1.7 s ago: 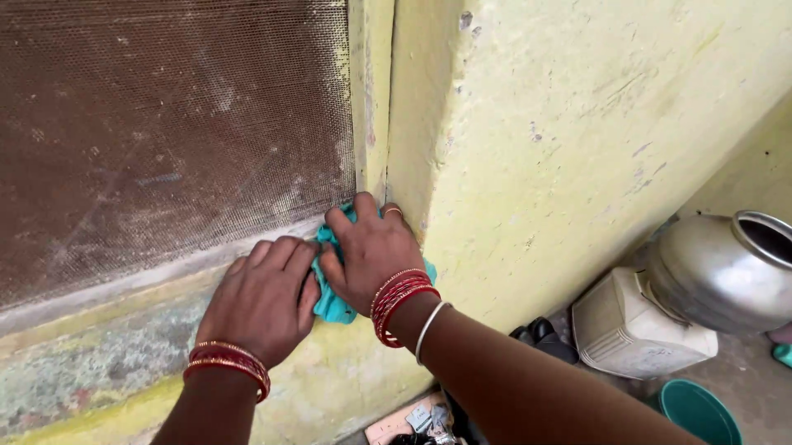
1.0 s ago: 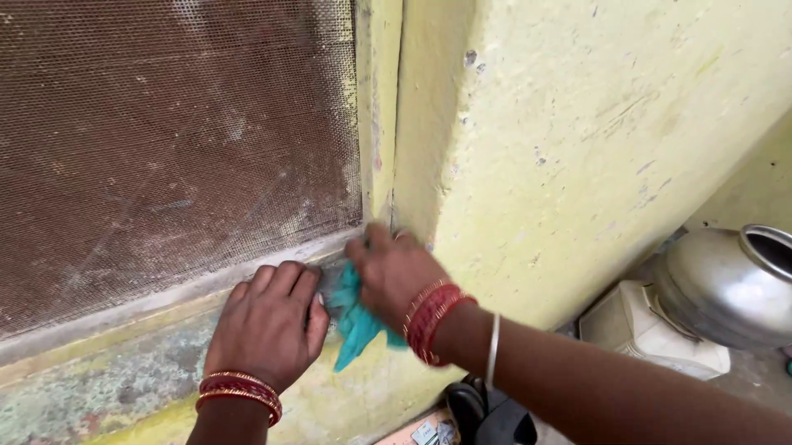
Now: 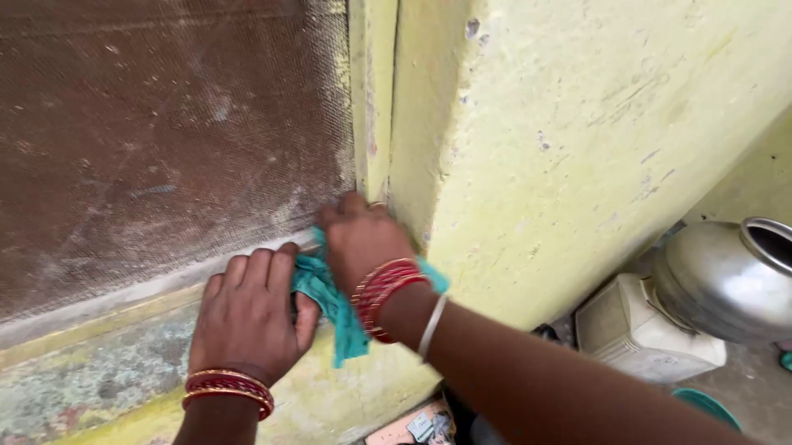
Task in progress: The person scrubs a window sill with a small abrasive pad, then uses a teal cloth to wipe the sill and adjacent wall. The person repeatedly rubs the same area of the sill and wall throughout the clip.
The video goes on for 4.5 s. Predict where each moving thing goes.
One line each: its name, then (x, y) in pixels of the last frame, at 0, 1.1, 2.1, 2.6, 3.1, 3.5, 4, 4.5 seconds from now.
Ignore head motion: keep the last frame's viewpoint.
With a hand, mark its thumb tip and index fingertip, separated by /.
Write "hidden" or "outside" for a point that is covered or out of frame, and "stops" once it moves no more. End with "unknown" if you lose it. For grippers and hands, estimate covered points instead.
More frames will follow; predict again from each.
teal cloth: (332, 294) (323, 317) (298, 288) (210, 276) (193, 275) (89, 314) (49, 318) outside
left hand: (300, 295)/(286, 248) (301, 296)/(278, 234) (321, 292)/(268, 240) (241, 276)/(217, 245) (238, 277)/(199, 250) (141, 317)/(89, 287) (92, 313)/(31, 303) outside
right hand: (341, 241)/(337, 221) (298, 274)/(296, 251) (297, 202)/(281, 229) (268, 275)/(244, 229) (278, 277)/(247, 226) (278, 275)/(246, 228) (139, 378)/(85, 288) (109, 394)/(76, 295)

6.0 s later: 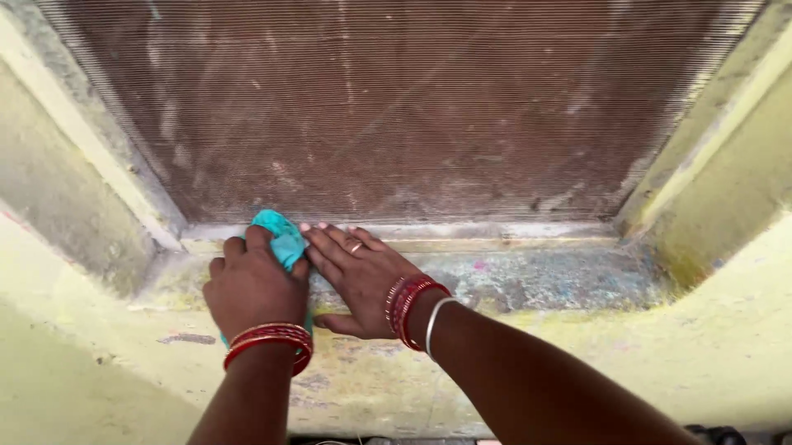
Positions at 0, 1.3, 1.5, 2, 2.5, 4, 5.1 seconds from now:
teal cloth: (280, 248) (230, 250) (224, 253) (192, 252) (212, 256) (268, 272) (259, 263)
left hand: (303, 266)/(264, 241) (256, 266)/(216, 243) (246, 266)/(207, 247) (182, 261)/(166, 261) (204, 254)/(189, 260) (283, 277)/(259, 265) (278, 271)/(236, 259)
right hand: (319, 321)/(306, 238) (277, 324)/(265, 248) (275, 324)/(260, 252) (276, 326)/(252, 260) (284, 328)/(259, 260) (305, 327)/(291, 241) (332, 330)/(319, 251)

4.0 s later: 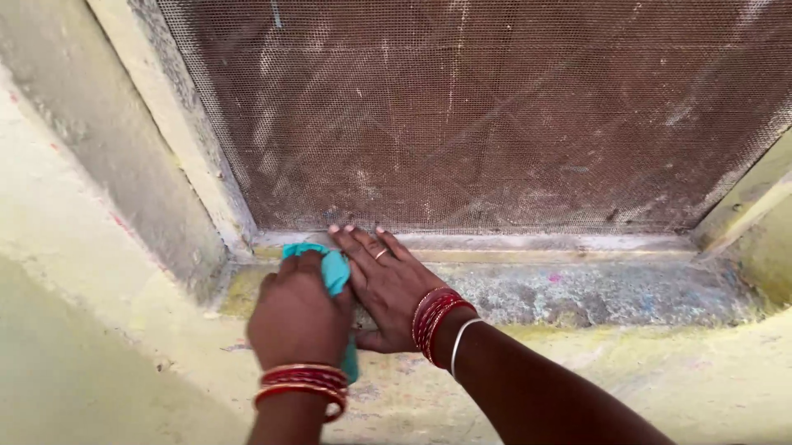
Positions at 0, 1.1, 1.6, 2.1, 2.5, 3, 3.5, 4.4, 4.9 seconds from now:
teal cloth: (324, 274) (315, 265) (390, 270) (461, 271) (503, 277) (544, 278) (601, 276) (590, 289) (630, 283)
left hand: (339, 281)/(315, 267) (333, 275)/(293, 259) (403, 277)/(380, 260) (475, 280)/(451, 262) (512, 286)/(491, 267) (555, 292)/(531, 268) (621, 293)/(592, 269) (588, 303)/(600, 249) (624, 291)/(613, 261)
right hand: (357, 334)/(347, 245) (387, 340)/(376, 257) (398, 344)/(395, 245) (464, 346)/(463, 247) (504, 344)/(510, 248) (549, 353)/(554, 254) (606, 345)/(612, 249) (586, 333)/(612, 230) (657, 306)/(649, 258)

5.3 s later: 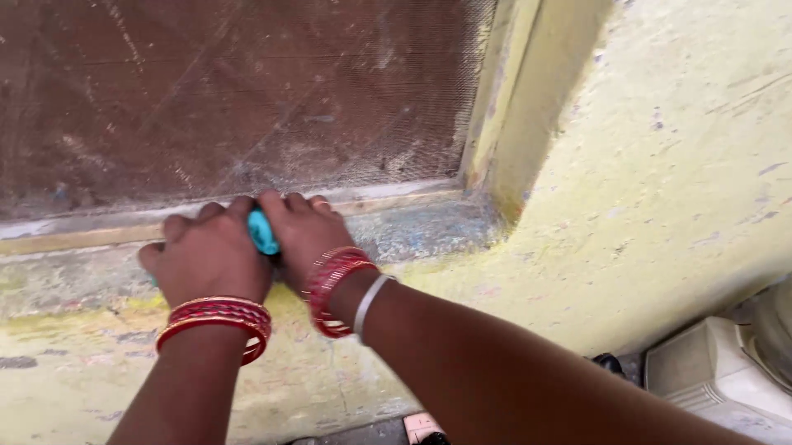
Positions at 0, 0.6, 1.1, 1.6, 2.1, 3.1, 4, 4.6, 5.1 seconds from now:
teal cloth: (260, 232) (371, 226) (320, 219) (416, 212) (356, 214) (183, 247) (382, 211) (363, 220) (364, 211)
left hand: (259, 240)/(248, 211) (366, 228)/(365, 196) (318, 231)/(310, 196) (417, 221)/(416, 190) (360, 230)/(352, 195) (169, 261)/(174, 217) (389, 227)/(382, 187) (365, 232)/(355, 193) (371, 232)/(362, 184)
right hand: (273, 252)/(263, 201) (388, 234)/(378, 187) (338, 240)/(331, 195) (441, 215)/(438, 190) (369, 233)/(370, 194) (223, 264)/(198, 221) (399, 225)/(397, 182) (374, 241)/(372, 192) (382, 219)/(378, 186)

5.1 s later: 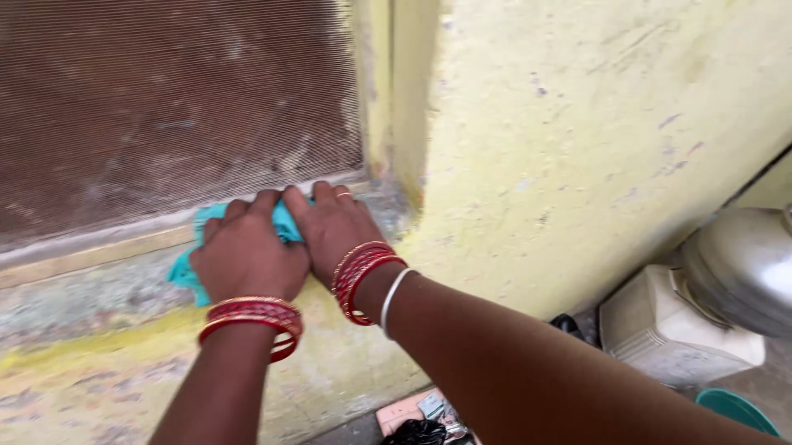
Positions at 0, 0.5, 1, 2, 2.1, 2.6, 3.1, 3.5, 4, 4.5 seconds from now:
teal cloth: (278, 226) (336, 216) (209, 258) outside outside outside outside outside (133, 300) (225, 281)
left hand: (290, 247)/(274, 199) (344, 228)/(340, 184) (220, 283)/(201, 237) outside outside outside outside outside (139, 309)/(114, 275) (217, 296)/(210, 254)
right hand: (299, 232)/(289, 199) (365, 221)/(355, 193) (239, 287)/(222, 236) outside outside outside outside outside (175, 312)/(146, 276) (250, 310)/(228, 259)

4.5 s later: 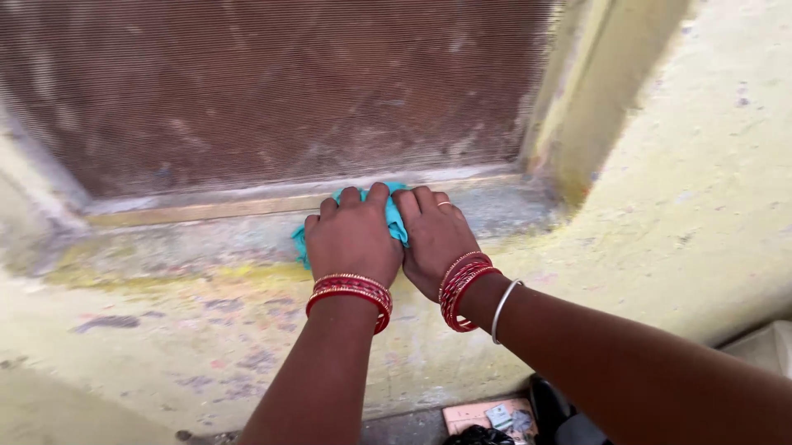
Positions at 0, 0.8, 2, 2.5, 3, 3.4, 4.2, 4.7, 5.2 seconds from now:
teal cloth: (386, 219) (57, 239) (301, 210) (417, 190) (503, 189) (514, 188) (309, 213) (181, 238) (72, 247)
left hand: (378, 229)/(377, 196) (46, 238)/(37, 213) (298, 226)/(286, 191) (412, 209)/(401, 174) (510, 182)/(494, 157) (506, 184)/(507, 156) (299, 240)/(296, 198) (167, 230)/(185, 212) (40, 243)/(61, 215)
right hand: (401, 245)/(394, 201) (89, 271)/(69, 214) (319, 233)/(315, 200) (440, 214)/(440, 188) (510, 211)/(521, 184) (514, 214)/(530, 183) (325, 245)/(321, 207) (192, 282)/(205, 230) (87, 289)/(82, 216)

